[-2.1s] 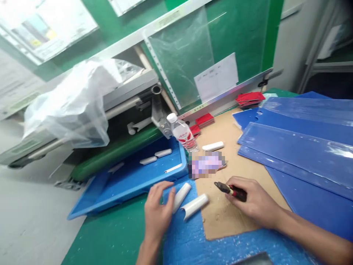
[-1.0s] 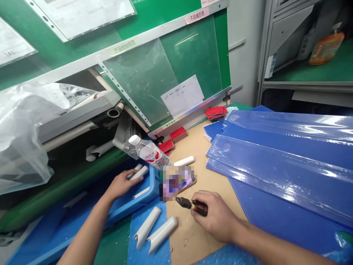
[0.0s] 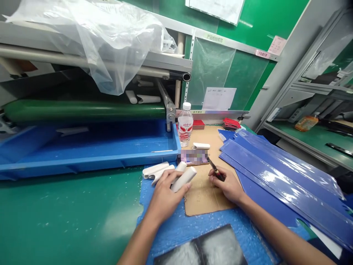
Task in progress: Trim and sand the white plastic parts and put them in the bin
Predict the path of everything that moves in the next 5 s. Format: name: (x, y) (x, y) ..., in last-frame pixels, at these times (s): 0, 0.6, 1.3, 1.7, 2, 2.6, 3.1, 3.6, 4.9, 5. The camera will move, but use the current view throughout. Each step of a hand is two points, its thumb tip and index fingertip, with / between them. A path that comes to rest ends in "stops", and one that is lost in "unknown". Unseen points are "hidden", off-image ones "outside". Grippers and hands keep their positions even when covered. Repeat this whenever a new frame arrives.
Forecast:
black and red cutting pliers: (216, 170) (212, 174) (210, 177) (215, 174) (211, 178) (209, 178) (212, 175) (209, 179) (218, 180) (219, 179)
white plastic shell part: (179, 170) (188, 175) (192, 177) (187, 174) (180, 169) (179, 169) (181, 170) (184, 176) (183, 181) (182, 182)
white plastic shell part: (184, 179) (194, 190) (198, 193) (193, 189) (186, 183) (186, 181) (188, 180) (189, 188) (188, 192) (188, 196)
left hand: (188, 184)/(186, 177) (194, 196)/(196, 186) (196, 201)/(200, 189) (193, 196)/(195, 185) (187, 188)/(187, 178) (187, 186)/(186, 176) (188, 186)/(189, 176) (190, 193)/(189, 193) (189, 196)/(188, 198) (188, 201)/(187, 198)
right hand: (210, 177)/(210, 178) (211, 179)/(207, 173) (209, 181)/(211, 184) (211, 177)/(210, 175) (212, 182)/(206, 174) (207, 182)/(211, 187) (207, 179)/(205, 177) (208, 184)/(203, 176) (213, 193)/(202, 185) (212, 191)/(203, 184)

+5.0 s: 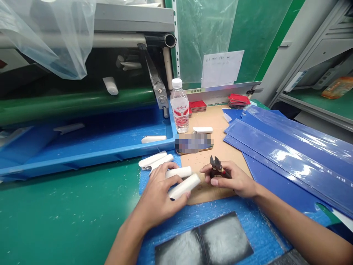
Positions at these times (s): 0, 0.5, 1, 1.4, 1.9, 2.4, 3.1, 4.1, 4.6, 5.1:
black and red cutting pliers: (219, 169) (223, 149) (223, 145) (206, 140) (219, 141) (219, 143) (218, 147) (206, 160) (209, 165) (207, 167)
white plastic shell part: (179, 173) (171, 165) (168, 165) stops
white plastic shell part: (185, 187) (175, 174) (173, 172) stops
white plastic shell part: (154, 138) (154, 138) (156, 137) (154, 137) (153, 137) (150, 131) (195, 184) hidden hidden (176, 172)
white plastic shell part: hidden hidden hidden hidden hidden (154, 135) (204, 184) hidden hidden (183, 170)
left hand: (185, 192)/(184, 189) (173, 181)/(172, 174) (159, 136)/(157, 134) (158, 141)/(159, 138) (152, 141)/(154, 135) (152, 134)/(150, 130) (203, 196)/(200, 181) unknown
right hand: (210, 183)/(201, 175) (215, 156)/(209, 153) (219, 147)/(212, 149) (202, 145)/(201, 144) (213, 141)/(209, 143) (212, 142)/(210, 144) (210, 151)/(208, 151) (207, 175)/(202, 171) (206, 179)/(199, 176) (209, 172)/(199, 166)

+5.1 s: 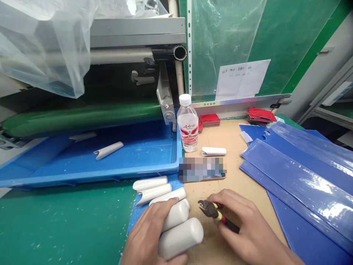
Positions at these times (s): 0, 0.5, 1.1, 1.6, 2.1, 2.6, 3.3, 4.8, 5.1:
black and red cutting pliers: (219, 216) (211, 219) (220, 209) (220, 216) (220, 219) (221, 219) (218, 213) (212, 211) (212, 210)
white plastic shell part: (176, 214) (181, 219) (184, 220) (203, 246) (203, 248) (202, 249) (200, 238) (203, 235) (208, 234)
white plastic shell part: (181, 238) (188, 242) (189, 244) outside outside outside outside (201, 258) (201, 255)
left hand: (170, 243)/(178, 204) (174, 249)/(185, 206) (177, 250)/(187, 210) outside/(209, 225) outside/(212, 233) outside/(213, 230) outside/(207, 220) outside/(208, 218) outside/(210, 223)
right hand: (221, 224)/(207, 212) (219, 224)/(202, 205) (215, 216)/(208, 210) (211, 241)/(208, 231) (211, 255)/(209, 237) (214, 257)/(208, 238) (211, 237)/(206, 232) (208, 237)/(208, 231) (210, 230)/(211, 230)

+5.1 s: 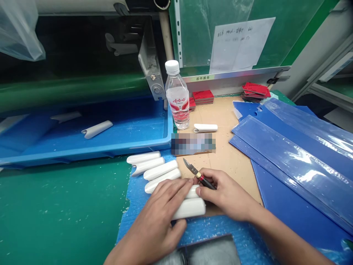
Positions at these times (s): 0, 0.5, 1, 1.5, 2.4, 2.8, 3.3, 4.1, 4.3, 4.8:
black and red cutting pliers: (199, 176) (201, 173) (204, 171) (203, 173) (196, 182) (197, 181) stops
white plastic shell part: (192, 191) (180, 190) (167, 189) stops
white plastic shell part: (188, 208) (179, 200) (200, 233) (193, 207) (191, 211) (189, 208) (187, 205) stops
left hand: (175, 217)/(196, 185) (176, 205)/(185, 191) (199, 239)/(208, 222) (192, 212)/(202, 190) (189, 213)/(196, 189) (190, 212)/(197, 184) stops
right hand: (196, 191)/(197, 191) (195, 186)/(194, 183) (198, 180)/(195, 178) (195, 183)/(194, 180) (193, 195)/(189, 197) (194, 195)/(195, 198) (194, 190)/(195, 197) stops

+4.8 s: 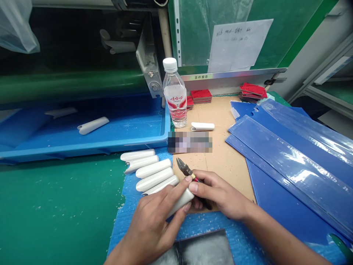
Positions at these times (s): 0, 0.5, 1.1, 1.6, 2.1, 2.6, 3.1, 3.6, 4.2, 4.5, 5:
white plastic shell part: (180, 200) (180, 201) (180, 201) (180, 201) (180, 201) (181, 201) (180, 201) (180, 202) (179, 202) (180, 202) (153, 191)
left hand: (183, 206)/(190, 181) (183, 206)/(190, 180) (183, 206)/(190, 181) (183, 206)/(189, 181) (183, 206)/(190, 181) (183, 206)/(190, 180) (181, 207)/(189, 184) (181, 207)/(187, 185) (180, 206)/(187, 184) (180, 206)/(188, 183) (160, 192)/(157, 170)
right hand: (189, 187)/(191, 195) (189, 189)/(190, 194) (189, 190)/(190, 195) (189, 187)/(190, 194) (188, 186)/(189, 193) (188, 188)/(189, 195) (187, 187)/(189, 195) (188, 187)/(191, 196) (188, 192)/(191, 196) (189, 192)/(191, 197) (184, 193)/(185, 191)

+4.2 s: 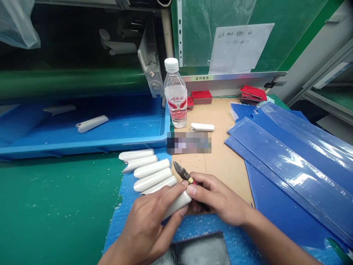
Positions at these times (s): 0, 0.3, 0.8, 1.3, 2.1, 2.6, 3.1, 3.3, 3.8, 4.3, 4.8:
black and red cutting pliers: (190, 180) (190, 180) (192, 181) (191, 186) (191, 187) (191, 187) (192, 186) (192, 186) (188, 189) (187, 186) (192, 184)
white plastic shell part: (177, 203) (178, 203) (151, 191) (153, 196) (152, 197) (151, 199) (150, 199) (147, 197) (154, 187) (154, 187) (160, 188)
left hand: (178, 208)/(186, 185) (178, 207)/(187, 184) (158, 192)/(155, 170) (162, 192)/(165, 180) (162, 193)/(161, 182) (161, 194)/(161, 183) (160, 195)/(159, 184) (159, 193)/(156, 179) (162, 190)/(160, 170) (163, 191)/(165, 171) (165, 191)/(169, 174)
right hand: (186, 193)/(190, 197) (187, 193)/(190, 198) (182, 195)/(183, 192) (183, 198)/(182, 190) (185, 196)/(181, 189) (185, 197)/(181, 189) (186, 196)/(183, 189) (185, 197)/(183, 190) (189, 197)/(181, 186) (190, 193)/(181, 180) (195, 191)/(185, 185)

